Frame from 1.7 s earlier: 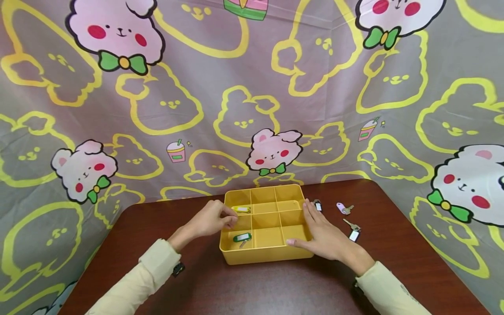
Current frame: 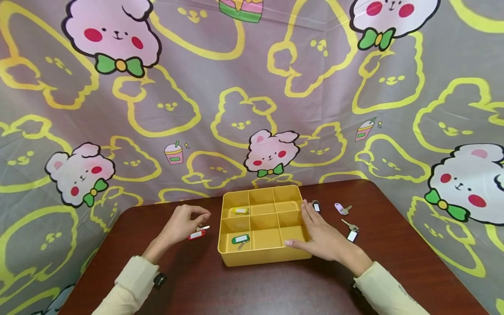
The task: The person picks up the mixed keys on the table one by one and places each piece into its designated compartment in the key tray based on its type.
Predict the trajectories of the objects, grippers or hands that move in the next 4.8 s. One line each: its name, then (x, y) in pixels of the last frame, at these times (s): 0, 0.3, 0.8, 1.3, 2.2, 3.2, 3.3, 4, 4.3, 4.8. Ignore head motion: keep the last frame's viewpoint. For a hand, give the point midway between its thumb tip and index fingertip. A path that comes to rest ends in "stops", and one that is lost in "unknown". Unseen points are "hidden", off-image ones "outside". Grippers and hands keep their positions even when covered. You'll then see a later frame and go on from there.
left hand: (209, 217) (203, 219) (198, 221) (194, 226) (192, 231) (193, 233) (194, 233) (191, 236) (192, 237) (193, 240)

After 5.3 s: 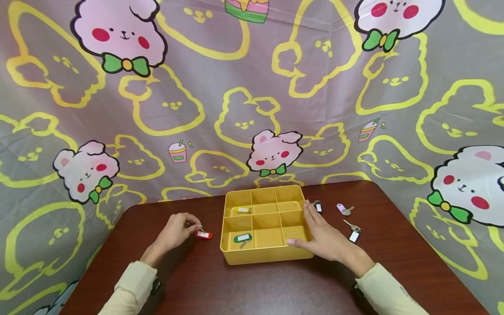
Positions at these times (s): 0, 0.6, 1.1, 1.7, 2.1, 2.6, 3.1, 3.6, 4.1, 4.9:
key with red tag: (203, 234) (207, 230) (210, 223) (210, 216) (211, 213) (217, 209) (223, 205) (230, 199) (236, 195) (244, 189)
left hand: (200, 228) (204, 221) (207, 215) (206, 210) (208, 207) (214, 202) (221, 196) (227, 189) (233, 185) (242, 180)

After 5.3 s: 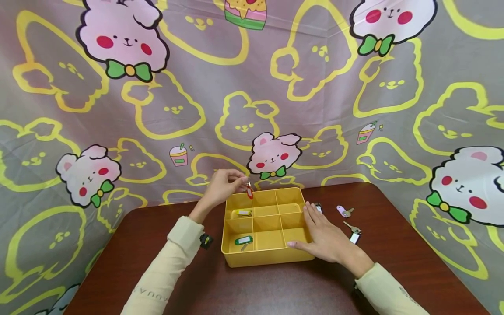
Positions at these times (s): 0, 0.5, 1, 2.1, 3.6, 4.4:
key with red tag: (250, 191) (256, 191) (263, 192) (265, 198) hidden hidden
left hand: (247, 180) (254, 180) (262, 181) (267, 188) (243, 203) (236, 221)

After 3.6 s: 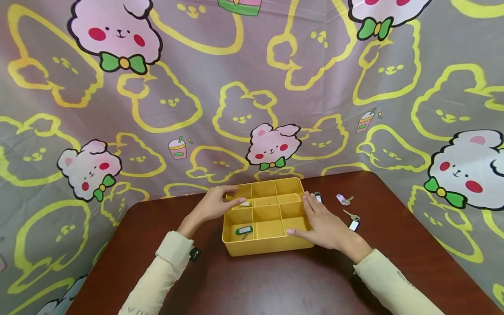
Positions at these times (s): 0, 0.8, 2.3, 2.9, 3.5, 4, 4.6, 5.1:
left hand: (242, 196) (236, 214) (237, 223) stops

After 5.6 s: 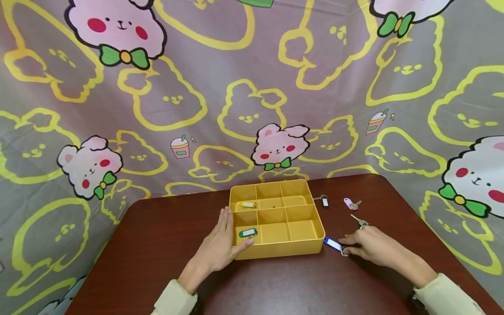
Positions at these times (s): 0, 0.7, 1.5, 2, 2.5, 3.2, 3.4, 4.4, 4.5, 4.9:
key with blue tag: (336, 246) (337, 245) (338, 245) (338, 238) (337, 236) (334, 225) (331, 221) (319, 216) (316, 214) (308, 212)
right hand: (341, 249) (343, 249) (344, 247) (341, 236) (337, 230) (334, 217) (334, 211) (322, 204) (319, 204) (309, 203)

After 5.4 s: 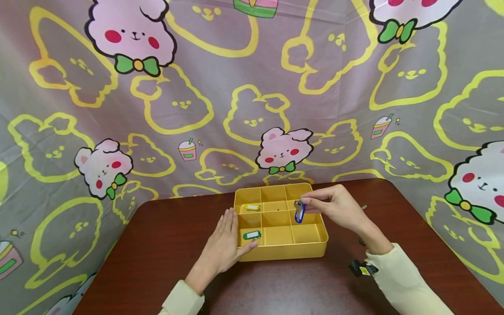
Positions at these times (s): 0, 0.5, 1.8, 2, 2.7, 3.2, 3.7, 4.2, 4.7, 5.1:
key with blue tag: (299, 212) (290, 215) (280, 215) (278, 218) (272, 224) (273, 240) stops
right hand: (302, 202) (289, 206) (277, 205) (275, 208) (270, 214) (272, 211) (283, 208) (298, 207) (314, 209) (325, 207)

